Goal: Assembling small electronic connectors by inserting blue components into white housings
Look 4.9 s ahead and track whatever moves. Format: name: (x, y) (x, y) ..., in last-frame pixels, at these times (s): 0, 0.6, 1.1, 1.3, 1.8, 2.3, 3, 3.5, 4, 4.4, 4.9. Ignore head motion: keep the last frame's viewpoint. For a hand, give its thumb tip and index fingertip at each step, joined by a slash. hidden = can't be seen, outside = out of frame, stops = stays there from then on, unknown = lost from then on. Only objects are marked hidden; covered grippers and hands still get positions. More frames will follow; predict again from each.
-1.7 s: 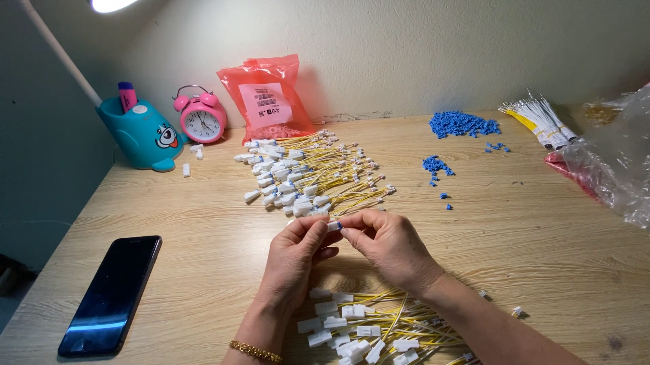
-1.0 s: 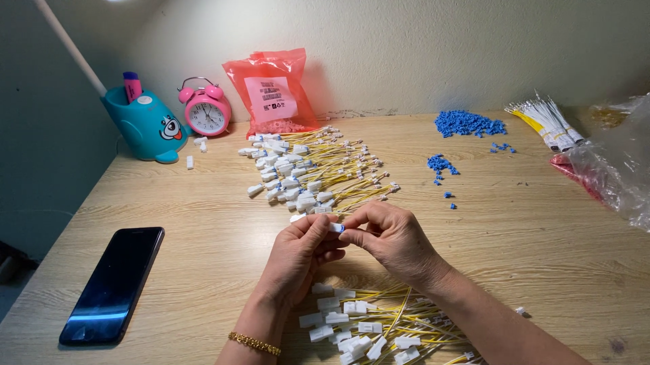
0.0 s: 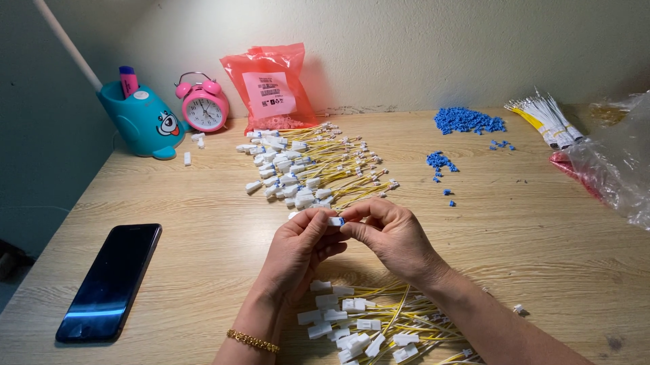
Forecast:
white connector with yellow wires: (335, 221) (334, 216) (336, 217) (336, 216) (335, 217) (322, 216) hidden hidden hidden hidden hidden
white connector with yellow wires: (343, 290) (343, 290) (343, 290) (343, 290) (343, 290) (343, 290) (364, 289) (349, 224) (339, 223) (339, 221) (337, 214)
left hand: (325, 212)/(335, 215) (322, 210)/(329, 211) (325, 214)/(331, 214) (324, 213)/(328, 215) (329, 212)/(330, 209) (315, 210)/(316, 208) (322, 208)/(329, 200) (344, 222)/(352, 215) (330, 223)/(338, 220) (330, 222)/(337, 218) (330, 220)/(333, 209)
right hand: (338, 226)/(340, 213) (340, 222)/(339, 218) (341, 221)/(342, 220) (343, 227)/(338, 217) (342, 228)/(333, 218) (365, 273)/(367, 271) (382, 284)/(391, 286) (370, 224)/(375, 234) (459, 206)/(455, 205) (448, 200)/(449, 201) (369, 210)/(364, 204)

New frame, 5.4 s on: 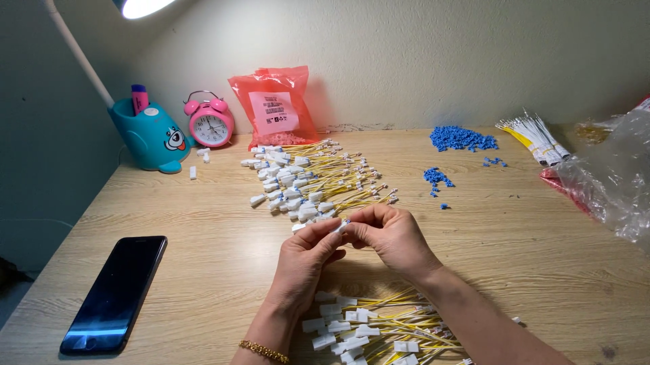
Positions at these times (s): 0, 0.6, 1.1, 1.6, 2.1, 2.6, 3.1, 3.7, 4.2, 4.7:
white connector with yellow wires: (341, 227) (340, 228) (342, 227) (342, 227) (323, 226) hidden hidden hidden hidden hidden
white connector with yellow wires: (346, 301) (346, 301) (346, 301) (346, 301) (346, 301) (347, 303) (332, 270) (346, 239) stops
left hand: (341, 235)/(341, 222) (338, 234)/(340, 223) (340, 232)/(340, 219) (341, 233)/(339, 220) (315, 216)/(316, 211) (321, 219)/(320, 207) (319, 215)/(330, 213) (344, 240)/(348, 234) (337, 237)/(343, 227) (336, 236)/(343, 227)
right hand: (344, 227)/(347, 222) (351, 229)/(344, 224) (347, 229)/(342, 221) (348, 230)/(345, 223) (368, 257)/(356, 251) (373, 290)/(386, 290) (378, 271)/(387, 279) (427, 211)/(421, 214) (444, 205)/(441, 200) (451, 196)/(448, 200)

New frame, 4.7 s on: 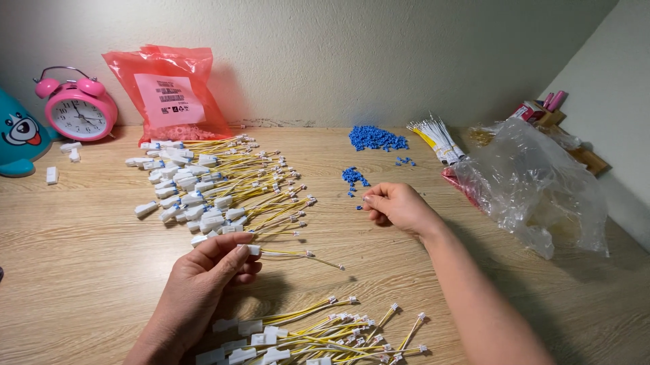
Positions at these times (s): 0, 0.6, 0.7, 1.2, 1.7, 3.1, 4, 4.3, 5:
small blue clip: hidden (318, 215) (312, 218) (294, 236) hidden (252, 245) stops
right hand: (367, 198)/(364, 202) (325, 214)/(314, 210) (318, 215)/(308, 213) (301, 233)/(290, 232) (260, 249)/(257, 246) (255, 249)/(247, 230) (245, 249)/(244, 243) (249, 249)/(245, 244) (248, 244)/(243, 237)

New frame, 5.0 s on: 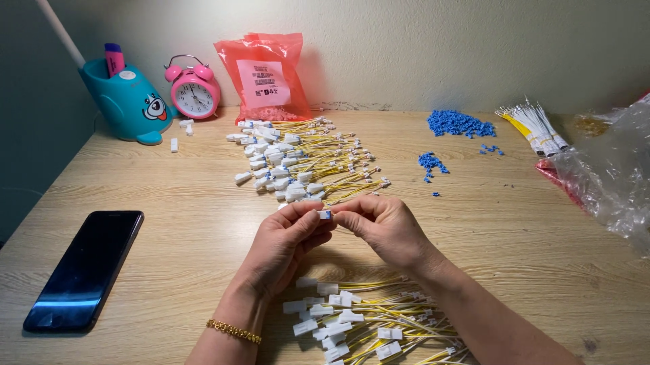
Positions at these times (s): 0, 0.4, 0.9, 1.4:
white connector with yellow wires: (324, 215) (334, 217) (309, 214) hidden
white connector with yellow wires: (327, 289) (327, 289) (325, 288) (304, 227)
left hand: (319, 214)/(322, 206) (330, 215)/(332, 205) (310, 210)/(308, 187) (298, 200)/(306, 197)
right hand: (330, 214)/(326, 208) (329, 219)/(336, 211) (325, 275)/(328, 273) (308, 234)/(314, 228)

